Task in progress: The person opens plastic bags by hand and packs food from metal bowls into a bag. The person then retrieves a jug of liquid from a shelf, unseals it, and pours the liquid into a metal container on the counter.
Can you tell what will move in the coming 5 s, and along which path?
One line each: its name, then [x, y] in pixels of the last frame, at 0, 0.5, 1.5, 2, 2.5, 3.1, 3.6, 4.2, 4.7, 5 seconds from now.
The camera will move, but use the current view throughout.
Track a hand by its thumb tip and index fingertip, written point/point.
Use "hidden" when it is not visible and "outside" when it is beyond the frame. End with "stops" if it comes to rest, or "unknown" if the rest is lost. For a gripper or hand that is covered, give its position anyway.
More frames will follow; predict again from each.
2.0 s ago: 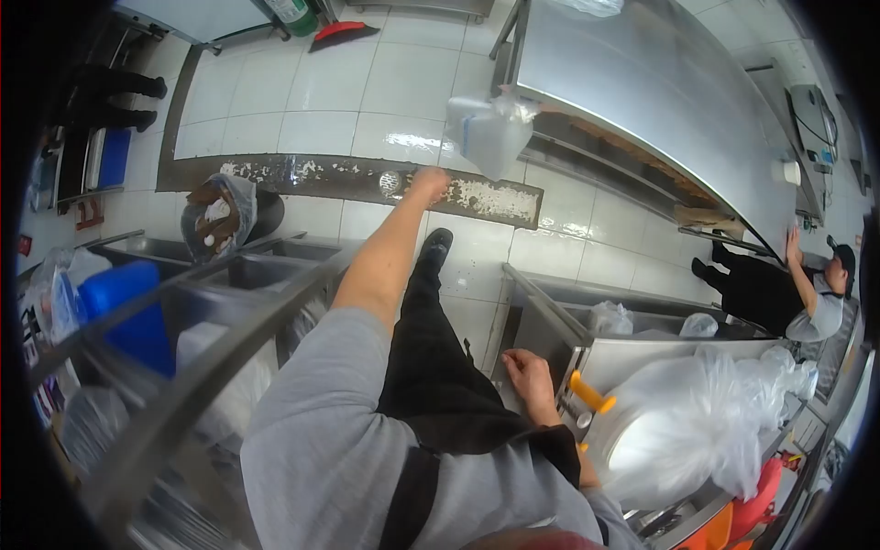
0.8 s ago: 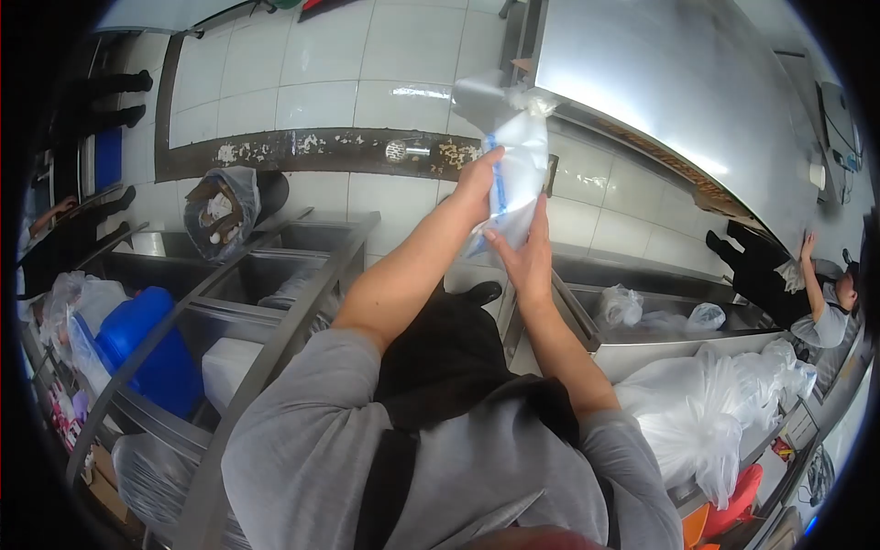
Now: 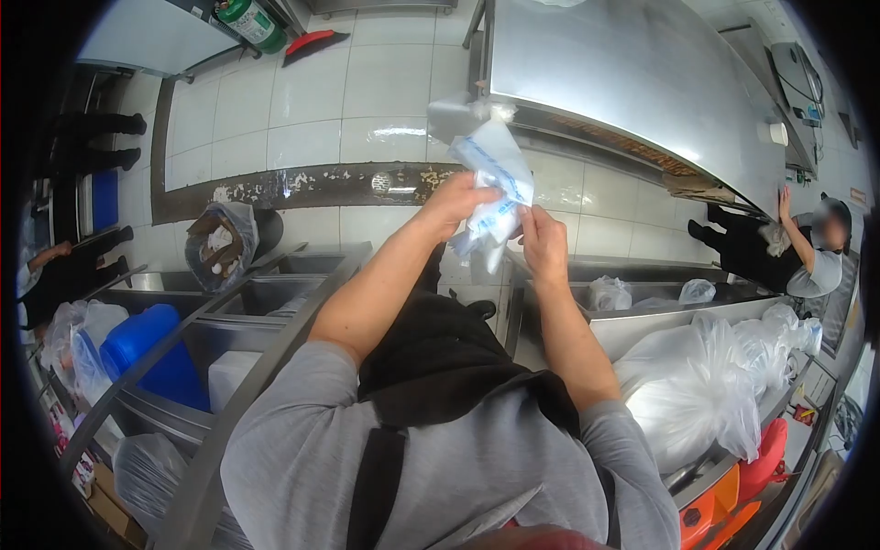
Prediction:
clear plastic bag with blue print: hidden hidden hidden hidden hidden hidden hidden [513, 218] [493, 305] [551, 376]
bundle of clear plastic bags: [492, 179] [496, 193] [538, 162] [529, 179] [517, 183] [492, 168] [486, 169] [452, 193] [480, 158] [480, 158]
left hand: [501, 194]/[505, 190] [466, 210]/[469, 201] [571, 196]/[568, 190] [555, 189]/[553, 184] [542, 181]/[533, 181] [509, 217]/[508, 225] [519, 229]/[510, 232] [384, 223]/[379, 221] [412, 251]/[407, 248] [537, 376]/[566, 367]
right hand: [523, 207]/[522, 220] [569, 210]/[561, 205] [585, 238]/[583, 235] [575, 229]/[579, 229] [569, 221]/[567, 223] [515, 251]/[524, 250] [512, 243]/[515, 240] [548, 259]/[546, 260] [519, 366]/[518, 365] [569, 382]/[562, 381]

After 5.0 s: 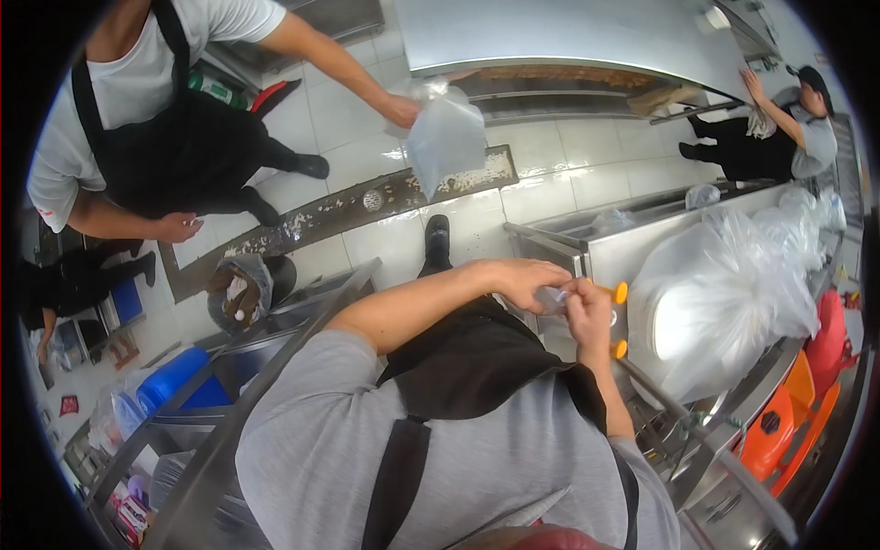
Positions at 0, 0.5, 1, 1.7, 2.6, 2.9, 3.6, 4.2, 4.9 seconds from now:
clear plastic bag with blue print: [553, 298] [610, 424] [612, 523] [607, 527] [634, 523] [655, 510] [683, 499] [705, 478] [704, 478]
left hand: [539, 304]/[566, 286] [565, 358]/[571, 348] [600, 502]/[601, 499] [609, 523]/[618, 515] [644, 519]/[642, 518] [664, 492]/[663, 489] [695, 501]/[704, 498] [704, 478]/[702, 477] [705, 479]/[704, 477]
right hand: [571, 298]/[564, 298] [634, 479]/[631, 478] [623, 541]/[630, 541] [606, 536]/[605, 533] [632, 528]/[629, 524] [655, 526]/[655, 521] [686, 503]/[684, 501] [713, 475]/[710, 475] [717, 473]/[715, 471]

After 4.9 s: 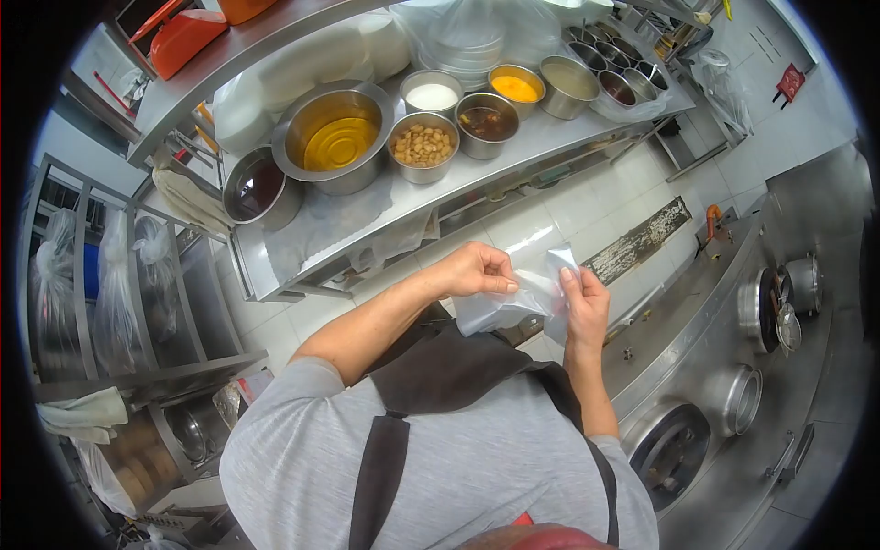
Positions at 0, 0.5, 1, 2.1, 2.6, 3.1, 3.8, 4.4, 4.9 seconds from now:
clear plastic bag with blue print: [520, 297] [477, 254] [481, 245] [503, 257] [491, 267] [495, 256] [515, 239] [468, 256] [522, 279]
left hand: [517, 291]/[509, 289] [468, 253]/[472, 256] [472, 251]/[462, 254] [493, 254]/[486, 256] [501, 236]/[504, 241] [508, 243]/[497, 247] [426, 228]/[418, 232] [487, 290]/[488, 278] [459, 289]/[452, 283]
right hand: [567, 270]/[557, 271] [522, 229]/[517, 232] [524, 218]/[521, 217] [542, 236]/[547, 230] [502, 263]/[514, 252] [504, 264]/[505, 269] [614, 253]/[602, 265] [522, 243]/[514, 260] [634, 257]/[620, 261]

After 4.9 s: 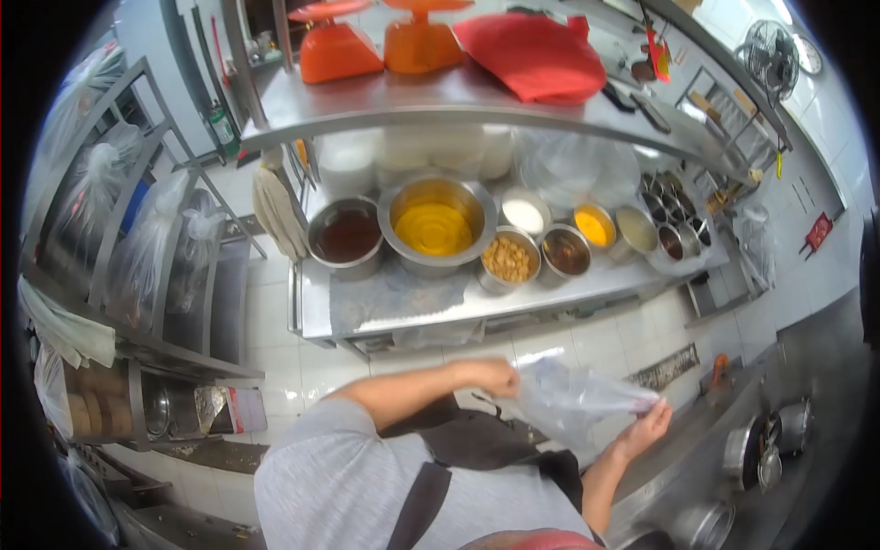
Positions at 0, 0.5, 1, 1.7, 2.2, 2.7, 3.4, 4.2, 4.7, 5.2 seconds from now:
clear plastic bag with blue print: [571, 401] [540, 391] [551, 366] [523, 362] [469, 338] [512, 401] [538, 452] [527, 411] [489, 363] [479, 339]
left hand: [514, 397]/[507, 390] [544, 403]/[539, 396] [483, 356]/[478, 354] [476, 361]/[493, 339] [412, 251]/[419, 267] [370, 400]/[341, 372] [408, 424]/[400, 412] [408, 413]/[383, 392] [425, 325]/[423, 323] [400, 297]/[399, 301]
right hand: [662, 399]/[650, 401] [545, 406]/[557, 385] [621, 365]/[632, 374] [582, 367]/[596, 374] [566, 402]/[586, 402] [691, 496]/[710, 462] [681, 532]/[713, 506] [682, 478]/[701, 455] [583, 390]/[593, 366] [547, 301]/[551, 310]

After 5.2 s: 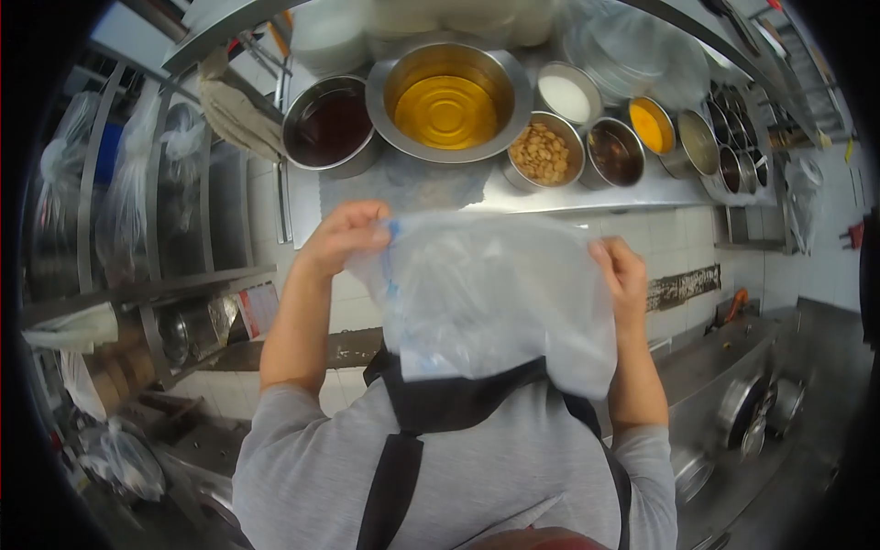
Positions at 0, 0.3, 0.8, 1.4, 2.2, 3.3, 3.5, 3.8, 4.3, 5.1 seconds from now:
clear plastic bag with blue print: [495, 296] [465, 176] [467, 111] [457, 100] [464, 201] [402, 236] [392, 256] [347, 293] [305, 353] [285, 455]
left hand: [385, 235]/[386, 237] [383, 146]/[381, 150] [387, 82]/[373, 85] [384, 66]/[375, 65] [385, 208]/[392, 174] [359, 243]/[345, 223] [353, 278]/[340, 266] [332, 321]/[321, 313] [310, 372]/[305, 370] [294, 468]/[296, 466]
right hand: [594, 245]/[597, 256] [540, 136]/[542, 137] [536, 79]/[535, 79] [513, 57]/[517, 60] [528, 186]/[523, 179] [562, 148]/[562, 150] [553, 151]/[554, 154] [548, 148]/[553, 151] [508, 146]/[511, 142] [195, 346]/[197, 340]

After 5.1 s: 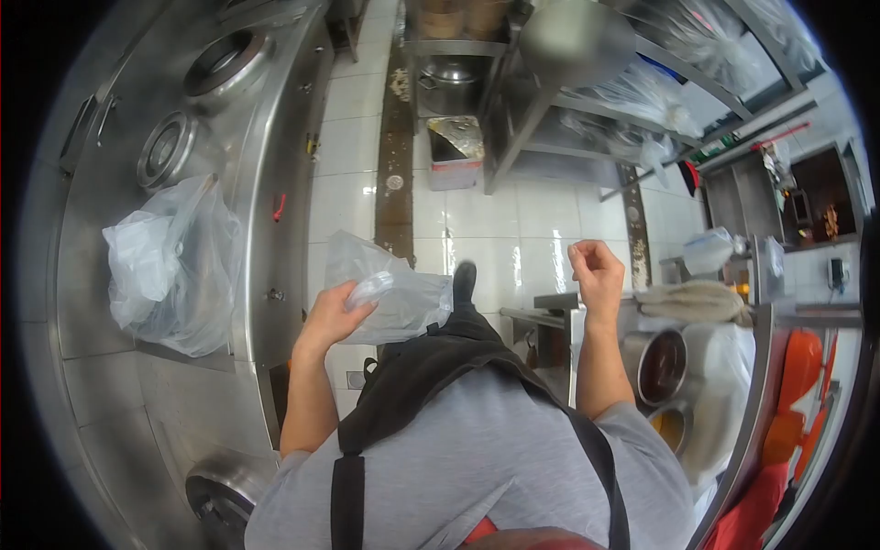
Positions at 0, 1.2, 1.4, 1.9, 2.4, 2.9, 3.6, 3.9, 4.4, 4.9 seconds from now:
clear plastic bag with blue print: [385, 289] [325, 158] [371, 120] [458, 253] [506, 406] [554, 476] [581, 526] [587, 514] [586, 498] [590, 502]
metal bowl of golden food pieces: [600, 495] [600, 495] [600, 495] [600, 495] [600, 495] [588, 495] outside [588, 538] [588, 494] [593, 505]
left hand: [372, 303]/[364, 294] [348, 164]/[339, 171] [396, 138]/[390, 141] [420, 202]/[423, 204] [518, 354]/[509, 348] [584, 447]/[573, 441] [617, 496]/[600, 491] [612, 490]/[593, 482] [606, 476]/[602, 471] [593, 481]/[599, 471]
right hand: [572, 248]/[575, 251] [436, 168]/[439, 164] [422, 138]/[420, 111] [505, 295]/[512, 288] [572, 496]/[575, 490] [570, 511]/[565, 511] outside outside [582, 512]/[576, 514] [597, 527]/[596, 526]

